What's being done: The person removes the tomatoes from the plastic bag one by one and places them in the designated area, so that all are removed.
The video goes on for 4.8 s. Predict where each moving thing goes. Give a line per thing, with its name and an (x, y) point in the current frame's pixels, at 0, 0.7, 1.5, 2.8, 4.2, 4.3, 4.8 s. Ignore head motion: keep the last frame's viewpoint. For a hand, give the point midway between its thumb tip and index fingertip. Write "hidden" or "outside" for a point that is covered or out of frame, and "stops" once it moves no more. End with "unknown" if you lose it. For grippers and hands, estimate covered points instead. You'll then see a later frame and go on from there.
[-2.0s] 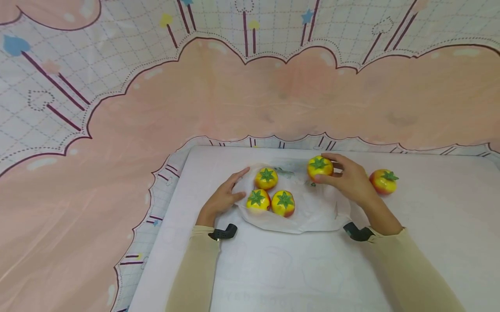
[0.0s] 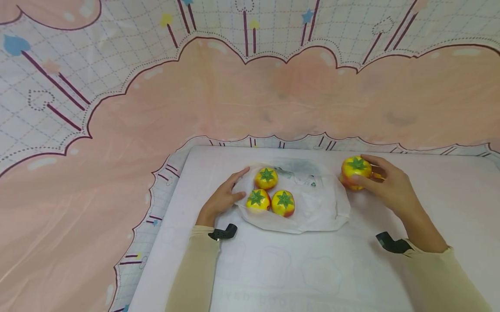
yellow-red tomato: (356, 172) (373, 171) (393, 171) (420, 177) (414, 185) stops
right hand: (352, 165) (369, 166) (389, 165) (422, 169) (411, 177) stops

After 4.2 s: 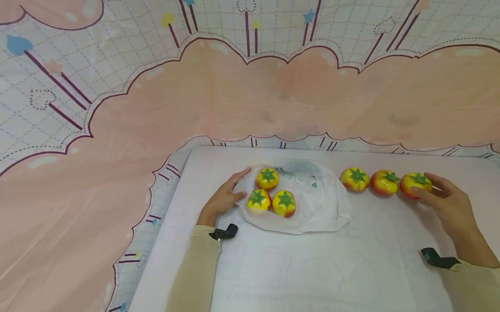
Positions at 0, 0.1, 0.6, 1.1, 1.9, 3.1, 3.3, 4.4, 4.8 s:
right hand: (413, 178) (412, 177) (409, 178) (409, 179) (412, 179) (384, 166) (369, 170) (312, 188) (298, 194)

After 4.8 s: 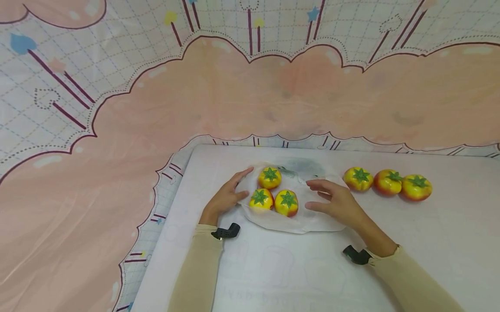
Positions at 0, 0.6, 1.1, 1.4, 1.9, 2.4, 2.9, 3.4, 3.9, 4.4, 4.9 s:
yellow-red tomato: (286, 204) (286, 204) (286, 203) (286, 203) (287, 203) (290, 202) (294, 200) (299, 199) (306, 198) (313, 197) (323, 197)
right hand: (301, 194) (285, 199) (280, 203) (280, 202) (280, 203) (283, 201) (288, 199) (293, 198) (299, 196) (307, 195) (317, 195)

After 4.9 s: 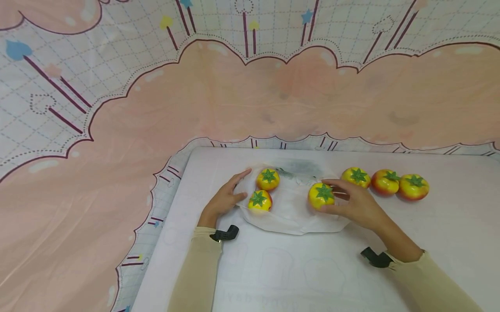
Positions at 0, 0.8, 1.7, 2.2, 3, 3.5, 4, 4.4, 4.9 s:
yellow-red tomato: (321, 197) (337, 197) (357, 199) (365, 201) (362, 205) stops
right hand: (315, 195) (333, 195) (352, 197) (360, 199) (357, 203) stops

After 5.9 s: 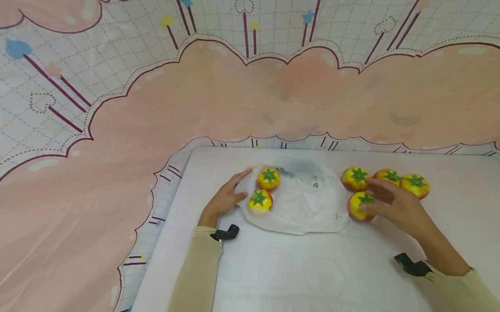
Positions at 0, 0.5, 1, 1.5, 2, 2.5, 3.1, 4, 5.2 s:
right hand: (357, 191) (340, 189) (320, 188) (304, 187) (288, 184) (274, 185) (260, 193) (251, 203) (251, 205)

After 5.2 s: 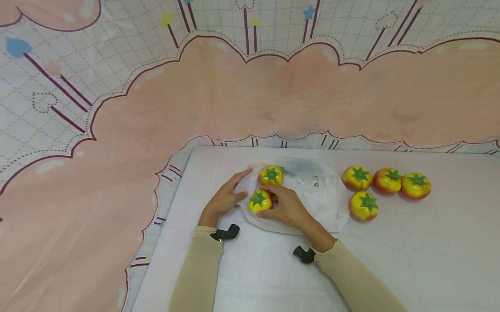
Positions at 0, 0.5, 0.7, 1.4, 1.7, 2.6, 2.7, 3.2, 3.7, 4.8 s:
yellow-red tomato: (260, 202) (266, 199) (271, 198) (289, 196) (298, 196) (321, 199) (323, 199) (342, 197) (356, 197) (391, 202)
right hand: (253, 201) (260, 197) (263, 197) (282, 195) (291, 194) (316, 196) (318, 195) (338, 193) (353, 195) (388, 198)

